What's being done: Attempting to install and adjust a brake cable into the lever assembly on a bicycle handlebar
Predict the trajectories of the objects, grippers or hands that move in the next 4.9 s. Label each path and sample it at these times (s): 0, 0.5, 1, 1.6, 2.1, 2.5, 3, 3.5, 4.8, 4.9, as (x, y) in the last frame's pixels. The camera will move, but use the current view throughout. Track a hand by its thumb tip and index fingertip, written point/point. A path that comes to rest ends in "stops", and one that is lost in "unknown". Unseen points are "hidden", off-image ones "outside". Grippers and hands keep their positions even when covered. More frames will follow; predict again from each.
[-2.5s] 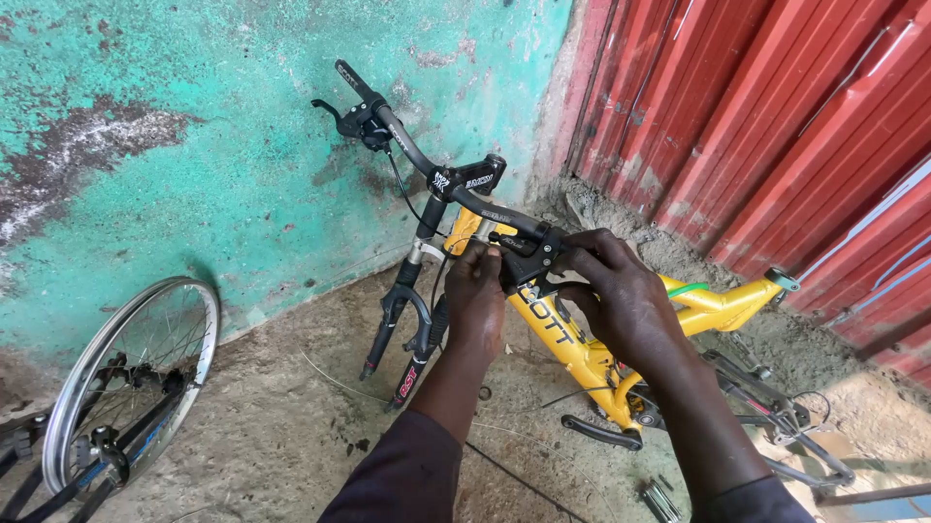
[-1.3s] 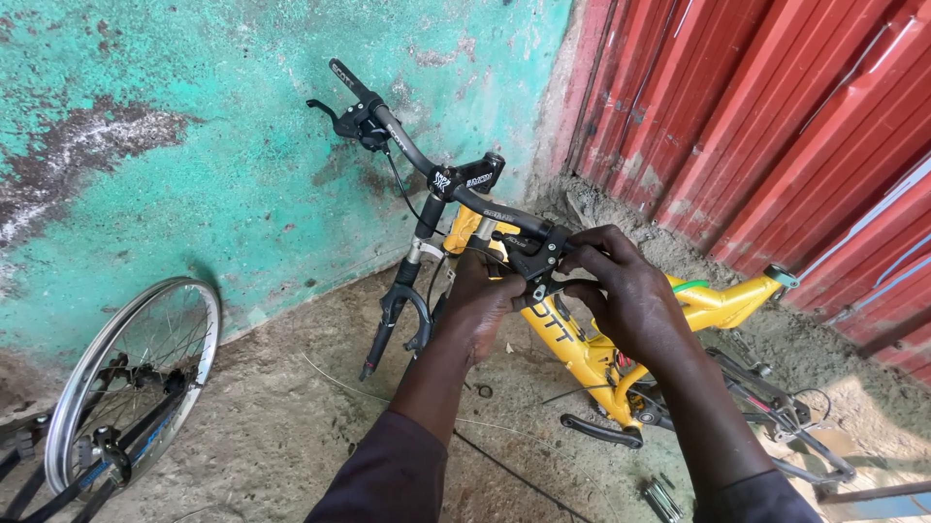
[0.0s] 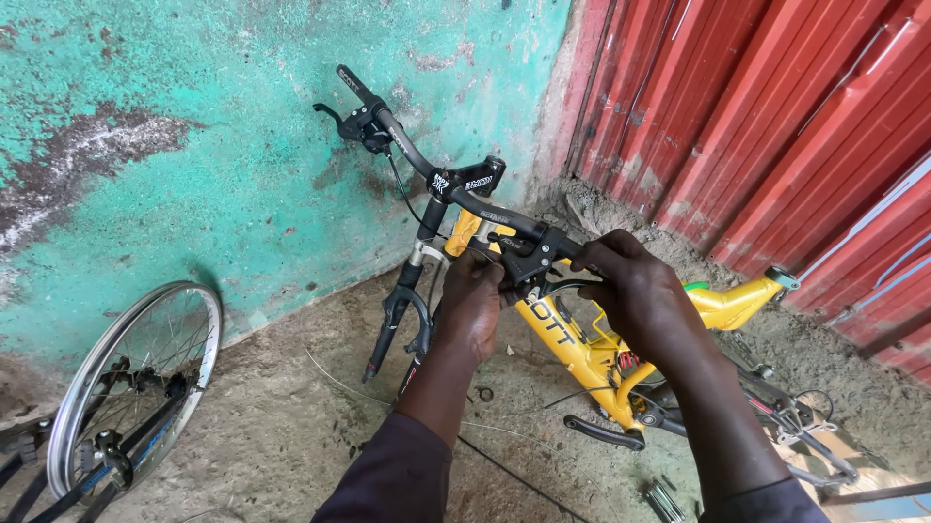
brake cable with black housing: (451, 259) (456, 247) (453, 241) (457, 269) (452, 331) (454, 324) (454, 328) (471, 395) (460, 319) (458, 318)
left hand: (500, 258)/(501, 259) (474, 250)/(477, 254) (481, 243)/(484, 238) (501, 271)/(500, 269) (542, 269)/(535, 270) (542, 275)/(536, 274) (539, 289)/(537, 276) (523, 300)/(518, 284) (535, 305)/(533, 304) (533, 304)/(531, 305)
right hand: (580, 294)/(580, 268) (578, 294)/(582, 273) (579, 293)/(582, 271) (580, 292)/(582, 278) (580, 291)/(582, 275) (582, 296)/(584, 281) (581, 293)/(577, 271) (580, 293)/(569, 274) (572, 286)/(538, 284) (573, 287)/(536, 284)

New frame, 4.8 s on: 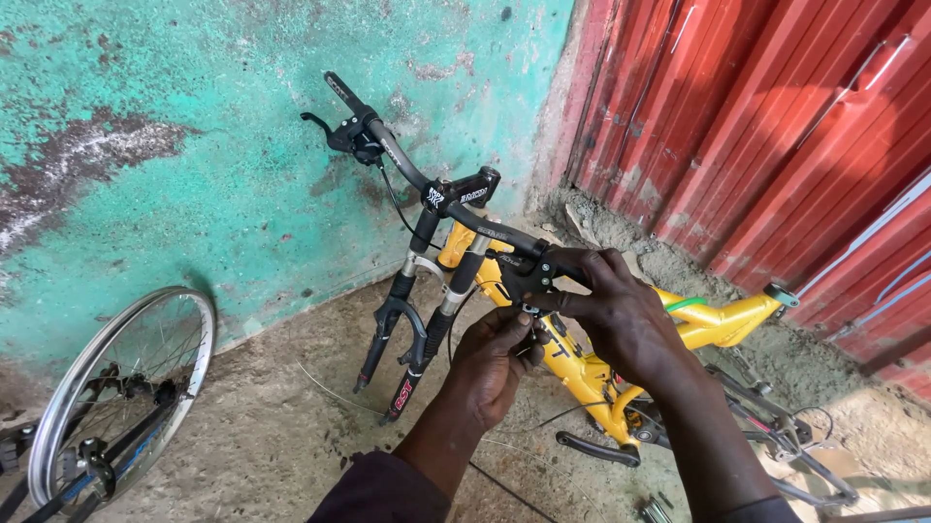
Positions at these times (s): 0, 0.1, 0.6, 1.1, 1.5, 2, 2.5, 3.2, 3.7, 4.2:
brake cable with black housing: (451, 331) (449, 331) (449, 338) (444, 343) (446, 346) (448, 351) (446, 353) (448, 364) (441, 372) (441, 371)

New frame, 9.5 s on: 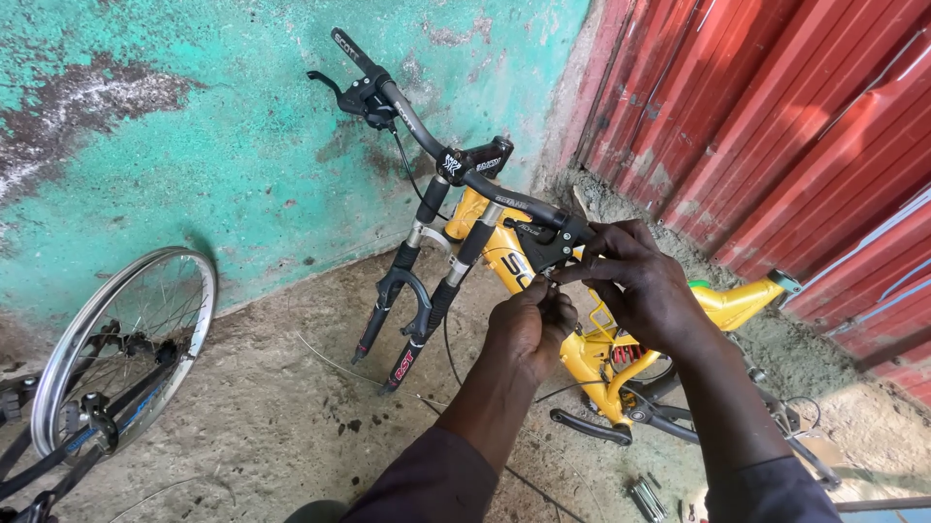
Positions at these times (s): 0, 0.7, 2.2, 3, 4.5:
left hand: (540, 279)/(546, 286) (549, 279)/(553, 285) (546, 276)/(549, 284) (537, 272)/(541, 280) (522, 255)/(529, 262)
right hand: (587, 280)/(567, 273) (589, 278)/(565, 269) (579, 276)/(577, 276) (568, 272)/(579, 260) (555, 283)/(592, 286)

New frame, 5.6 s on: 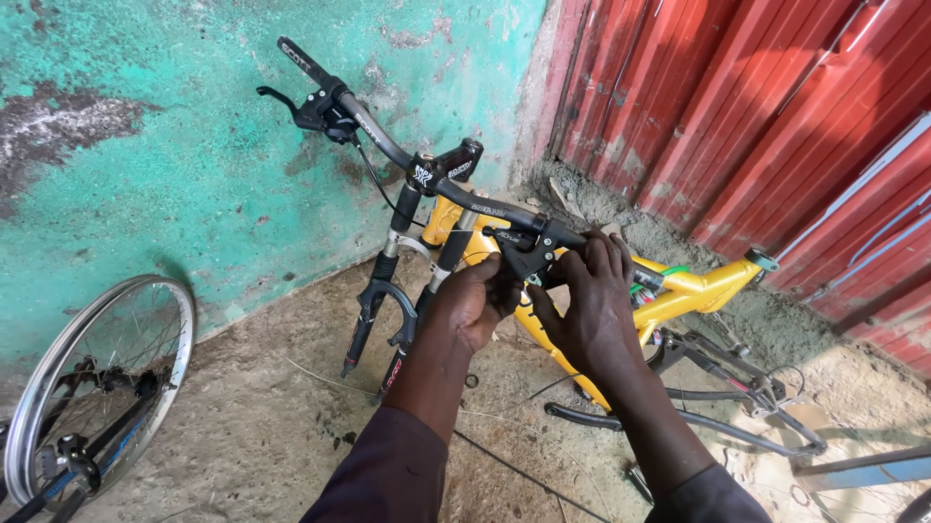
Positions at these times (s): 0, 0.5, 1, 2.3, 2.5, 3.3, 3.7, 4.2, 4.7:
brake cable with black housing: (441, 298) (442, 278) (441, 261) (439, 258) (440, 289) (441, 317) (424, 329) (432, 306) (432, 309)
left hand: (495, 253)/(503, 263) (503, 259)/(503, 264) (497, 254)/(500, 253) (500, 247)/(485, 248) (502, 255)/(502, 259) (513, 256)/(525, 265) (515, 264)/(517, 266) stops
right hand: (526, 285)/(556, 284) (530, 285)/(560, 283) (531, 285)/(559, 283) (536, 289)/(563, 285) (535, 291)/(562, 285) (544, 292)/(575, 288) (544, 293)/(572, 287) (547, 295)/(576, 290) (555, 293)/(575, 284)

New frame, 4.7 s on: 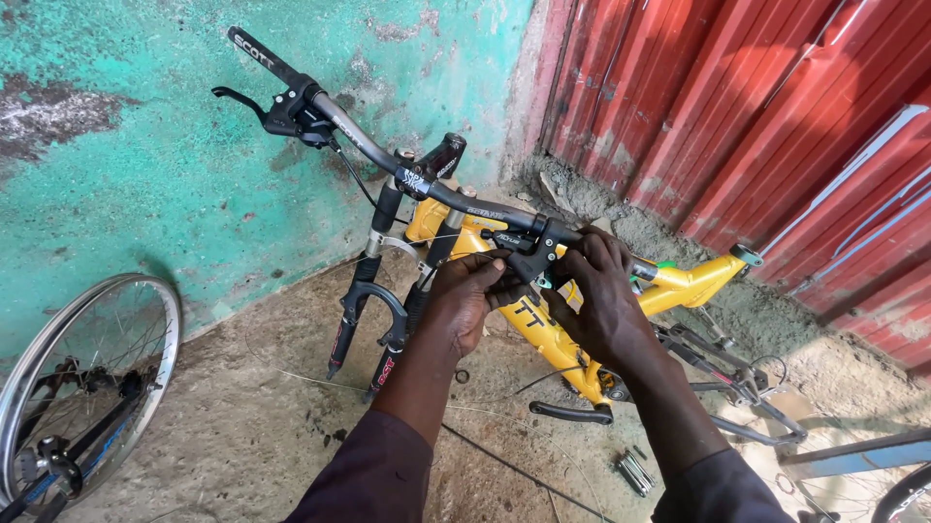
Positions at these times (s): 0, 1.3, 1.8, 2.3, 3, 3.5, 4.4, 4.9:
brake cable with black housing: (419, 308) (430, 313) (439, 315) (437, 317) (425, 318) stops
left hand: (502, 263)/(507, 258) (509, 266)/(512, 271) (506, 252)/(520, 267) (530, 267)/(522, 268) (529, 272)/(519, 263) (505, 267)/(506, 260) (498, 258)/(502, 259) (504, 259)/(505, 260)
right hand: (542, 291)/(561, 281) (542, 289)/(564, 280) (545, 292)/(565, 279) (561, 288)/(566, 269) (562, 260)/(568, 222) (570, 265)/(578, 225) stops

